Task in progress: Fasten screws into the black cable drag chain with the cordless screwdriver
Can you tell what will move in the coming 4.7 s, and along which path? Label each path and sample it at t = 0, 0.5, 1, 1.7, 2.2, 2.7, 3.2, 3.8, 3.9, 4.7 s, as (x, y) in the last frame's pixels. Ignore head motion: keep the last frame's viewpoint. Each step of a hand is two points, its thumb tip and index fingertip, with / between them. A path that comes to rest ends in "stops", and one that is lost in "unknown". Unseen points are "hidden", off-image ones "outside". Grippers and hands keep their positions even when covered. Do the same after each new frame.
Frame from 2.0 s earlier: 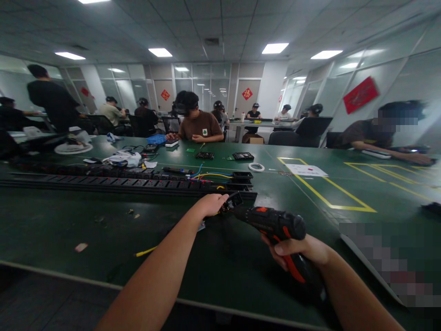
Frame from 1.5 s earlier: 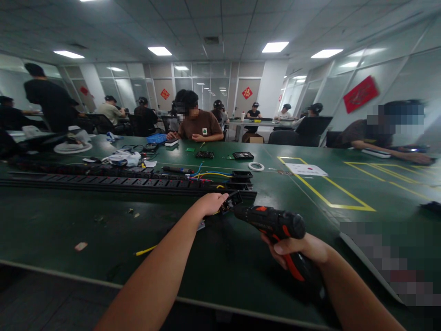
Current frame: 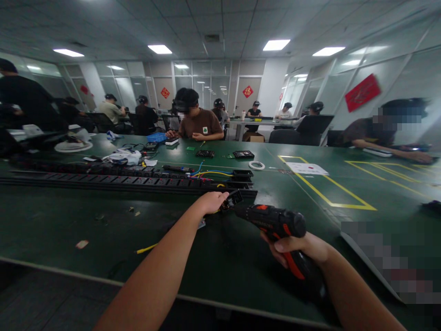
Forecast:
right hand: (276, 249)/(267, 242) (277, 248)/(259, 239) (277, 245)/(253, 229) (277, 248)/(269, 243) (277, 247)/(266, 241) (277, 249)/(258, 239) (277, 249)/(268, 243) (276, 249)/(268, 243) (276, 249)/(269, 242) (277, 249)/(264, 241)

